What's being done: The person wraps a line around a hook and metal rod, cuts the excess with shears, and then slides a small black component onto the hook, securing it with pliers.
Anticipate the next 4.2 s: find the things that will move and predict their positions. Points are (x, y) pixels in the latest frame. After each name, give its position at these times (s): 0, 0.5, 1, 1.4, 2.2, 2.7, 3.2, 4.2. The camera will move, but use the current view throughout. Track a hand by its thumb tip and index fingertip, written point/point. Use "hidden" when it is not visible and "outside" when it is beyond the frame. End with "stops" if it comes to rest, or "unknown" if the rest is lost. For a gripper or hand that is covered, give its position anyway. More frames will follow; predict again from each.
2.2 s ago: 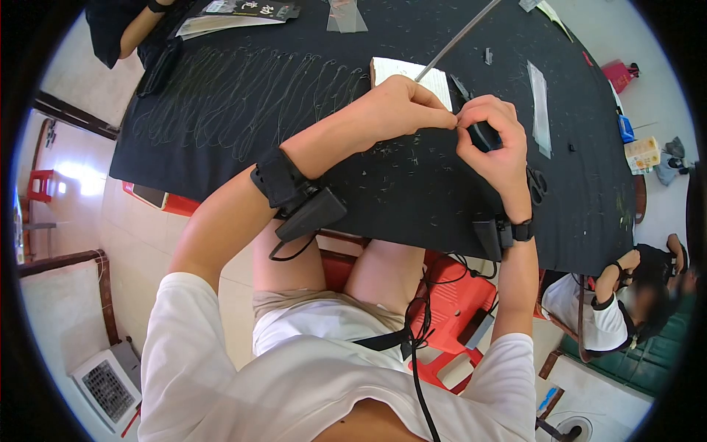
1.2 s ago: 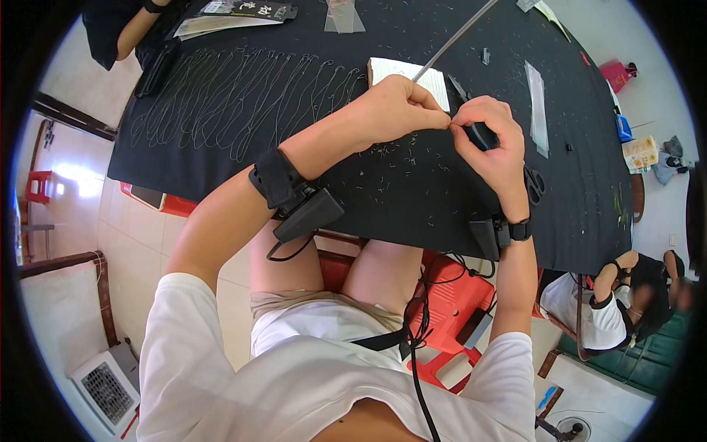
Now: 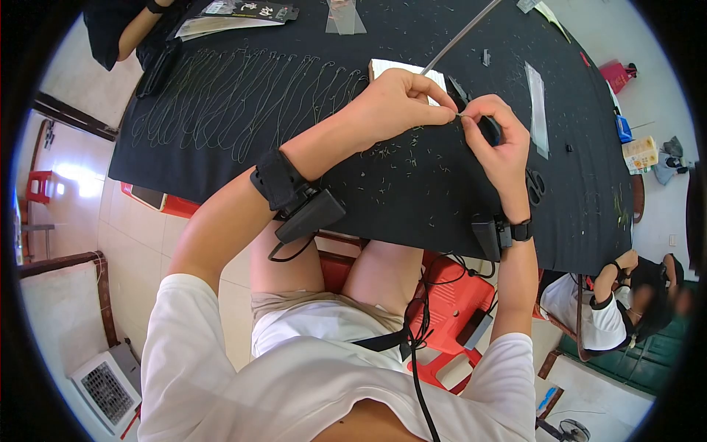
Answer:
blue-handled pliers: (478, 120) (478, 120) (478, 120) (478, 120) (478, 120) (478, 120) (466, 107) (495, 90)
small fishing hook with line: (458, 114) (457, 116) (458, 116) (457, 118) (457, 118) (457, 116) (447, 110) (441, 94)
left hand: (449, 118)/(447, 114) (454, 119)/(449, 115) (454, 116)/(448, 114) (451, 116)/(446, 119) (453, 116)/(446, 117) (451, 118)/(444, 117) (442, 107)/(439, 107) (437, 93)/(432, 91)
right hand: (466, 122)/(469, 117) (465, 125)/(468, 120) (465, 125)/(471, 120) (465, 127)/(469, 121) (464, 127)/(468, 121) (464, 126)/(468, 120) (474, 114)/(483, 108) (521, 111)/(503, 114)

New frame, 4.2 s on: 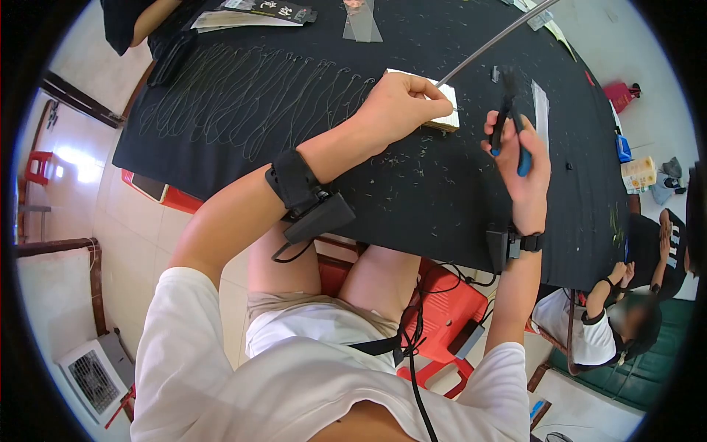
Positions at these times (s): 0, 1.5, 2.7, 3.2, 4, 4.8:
blue-handled pliers: (508, 110) (470, 120) (464, 122) (465, 120) (463, 117) (491, 115)
small fishing hook with line: (453, 108) (447, 94) (448, 86) (448, 85) hidden (447, 88)
left hand: (450, 108)/(444, 105) (445, 95)/(438, 96) (447, 87)/(443, 94) (446, 86)/(445, 92) unknown
right hand: (528, 130)/(511, 132) (482, 151)/(489, 152) (494, 135)/(483, 153) (496, 135)/(484, 153) (498, 132)/(486, 151) (519, 136)/(503, 150)

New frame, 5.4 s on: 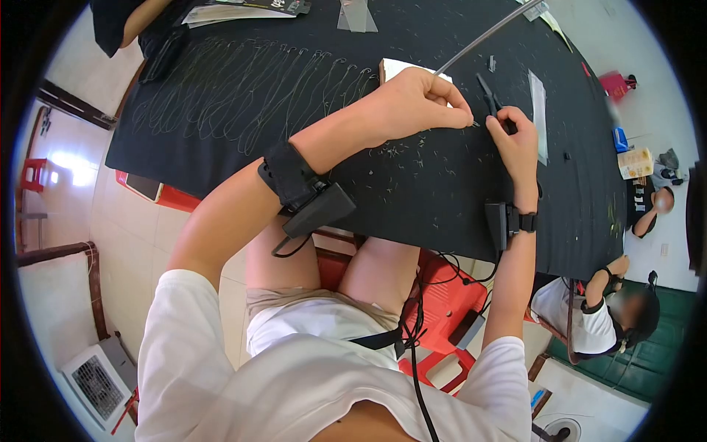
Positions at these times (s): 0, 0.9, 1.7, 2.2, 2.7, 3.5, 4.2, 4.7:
black scissors: (539, 191) (539, 191) (532, 188) (570, 158) (494, 86) (472, 98) stops
small fishing hook with line: (475, 123) (468, 120) (462, 97) (452, 80) (431, 53) (442, 59) stops
left hand: (466, 120)/(464, 120) (466, 115)/(461, 119) (457, 92)/(455, 97) (447, 81)/(446, 84) (430, 52)/(429, 57) (436, 55)/(436, 60) (439, 59)/(439, 62) (440, 59)/(440, 61)
right hand: (491, 120)/(499, 122) (535, 156)/(536, 151) (541, 199)/(544, 186) (558, 165)/(549, 157) (475, 112)/(483, 111) (470, 130)/(489, 125) stops

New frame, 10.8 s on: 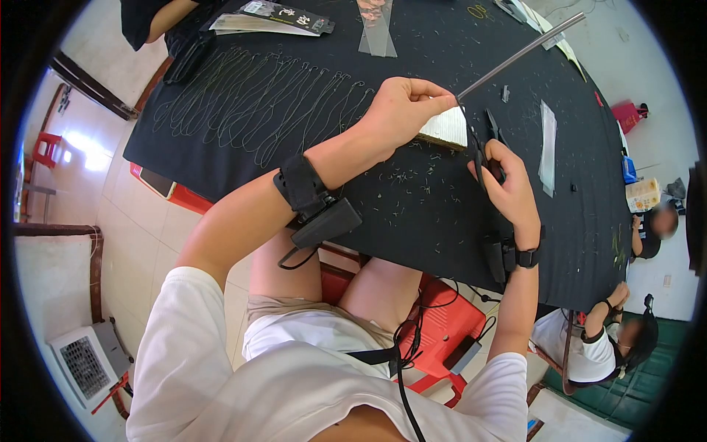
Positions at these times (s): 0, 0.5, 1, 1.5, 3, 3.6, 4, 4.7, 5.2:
black scissors: (476, 147) (496, 138) (491, 138) (494, 135) (480, 140) (487, 145) (505, 137) (521, 147) (515, 147)
small fishing hook with line: (457, 101) (465, 99) (451, 80) (464, 99) (462, 96) (464, 96) (476, 106) (480, 154) (481, 152)
left hand: (457, 102)/(454, 102) (461, 101)/(458, 102) (447, 80)/(446, 79) (458, 99)/(458, 99) (457, 100)/(458, 99) (457, 98)/(457, 98) (465, 105)/(466, 105) (475, 150)/(475, 152) (474, 148)/(472, 151)
right hand: (476, 166)/(490, 169) (489, 154)/(498, 150) (502, 150)/(504, 135) (490, 151)/(500, 144) (481, 162)/(494, 164) (483, 159)/(495, 162) (491, 158)/(509, 153) (480, 166)/(488, 144) (480, 168)/(488, 154)

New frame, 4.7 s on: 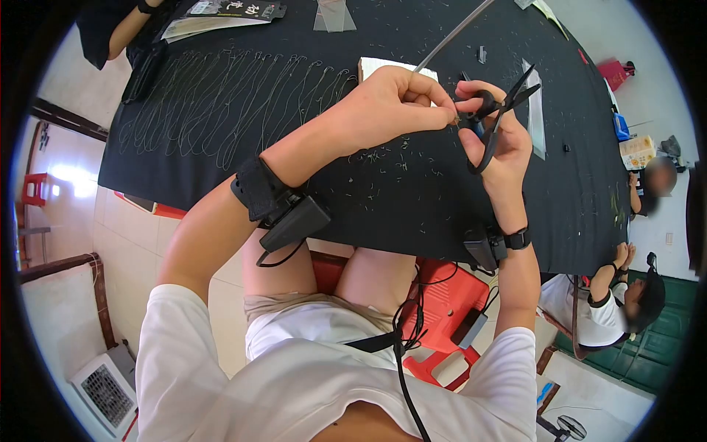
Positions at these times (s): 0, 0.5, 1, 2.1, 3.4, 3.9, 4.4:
black scissors: (502, 108) (495, 109) (495, 114) (489, 111) (498, 105) (489, 106) (486, 110)
right hand: (456, 135)/(464, 109) (457, 137)/(465, 120) (458, 134)/(465, 122) (456, 135)/(463, 123) (460, 129)/(462, 126) (456, 132)/(459, 122) (455, 130)/(459, 119)

